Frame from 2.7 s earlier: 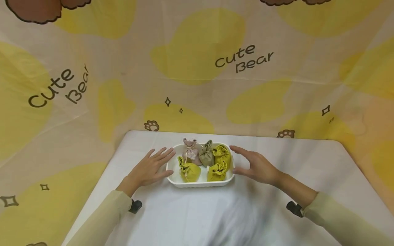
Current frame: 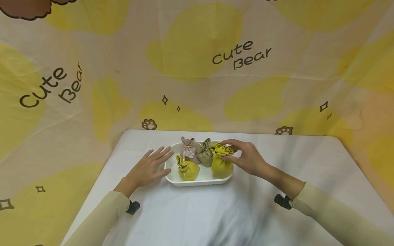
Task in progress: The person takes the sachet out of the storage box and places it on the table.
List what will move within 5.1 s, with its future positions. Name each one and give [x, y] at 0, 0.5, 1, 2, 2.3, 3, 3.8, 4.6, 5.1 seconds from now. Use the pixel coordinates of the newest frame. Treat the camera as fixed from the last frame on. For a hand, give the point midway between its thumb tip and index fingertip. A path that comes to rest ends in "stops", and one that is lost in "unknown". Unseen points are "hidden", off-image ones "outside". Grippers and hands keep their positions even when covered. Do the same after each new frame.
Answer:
yellow drawstring sachet: [222, 165] [234, 153] [249, 149] [258, 152] [257, 152] [257, 151] stops
right hand: [220, 152] [233, 143] [249, 140] [258, 145] [254, 142] [233, 142] [216, 150] [215, 152] [215, 153]

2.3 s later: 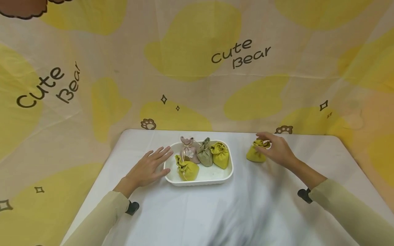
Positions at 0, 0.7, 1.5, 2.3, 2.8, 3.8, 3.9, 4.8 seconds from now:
yellow drawstring sachet: [220, 155] [220, 155] [220, 155] [218, 156] [217, 156] [220, 153] [221, 150] [233, 139]
right hand: [254, 142] [233, 142] [216, 149] [215, 152] [214, 153] [218, 145] [219, 143] [232, 131]

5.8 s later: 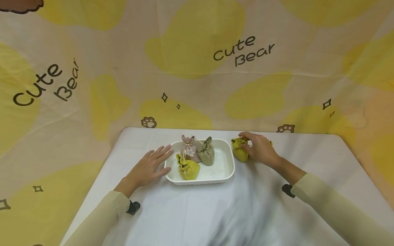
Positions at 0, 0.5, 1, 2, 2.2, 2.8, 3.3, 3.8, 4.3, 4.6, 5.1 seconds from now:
gray-green drawstring sachet: [206, 152] [206, 152] [206, 152] [206, 153] [206, 154] [207, 156] [208, 157] [214, 156] [227, 151] [234, 152] [248, 158]
right hand: [238, 142] [232, 139] [216, 139] [200, 147] [200, 150] [204, 151] [205, 151] [213, 148] [226, 144] [234, 145] [245, 153]

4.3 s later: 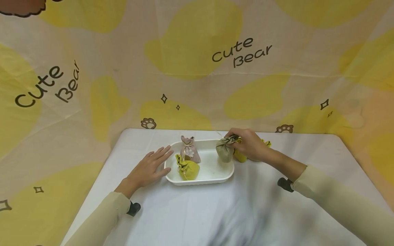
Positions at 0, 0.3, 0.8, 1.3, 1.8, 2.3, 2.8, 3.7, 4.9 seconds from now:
gray-green drawstring sachet: [225, 150] [233, 151] [247, 157] [243, 169] stops
right hand: [225, 144] [232, 145] [243, 153] [239, 161] [238, 162] [234, 160] [218, 152] [187, 159] [180, 169]

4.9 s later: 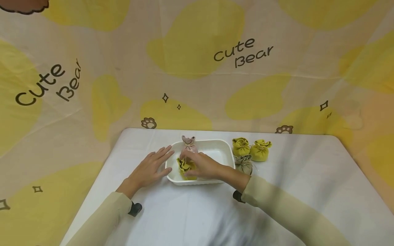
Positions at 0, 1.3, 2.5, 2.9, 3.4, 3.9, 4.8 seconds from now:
yellow sachet with pale string: [187, 169] [191, 171] [211, 157] [222, 152] [248, 143] [267, 147] [274, 162]
right hand: [181, 169] [184, 169] [208, 150] [220, 144] [247, 134] [265, 137] [272, 152]

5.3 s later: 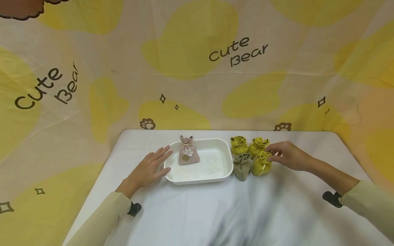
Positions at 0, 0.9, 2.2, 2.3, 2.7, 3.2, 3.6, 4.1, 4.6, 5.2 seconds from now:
yellow sachet with pale string: [261, 165] [256, 154] stops
pink embroidered sachet: [188, 152] [188, 152] [188, 152] [188, 152] [188, 152] [188, 152] [187, 152] [187, 153] [188, 154] [197, 152]
right hand: [264, 157] [247, 148] [195, 138] [193, 137] [186, 138] [184, 140] [181, 144] [182, 148] [183, 148] [194, 144]

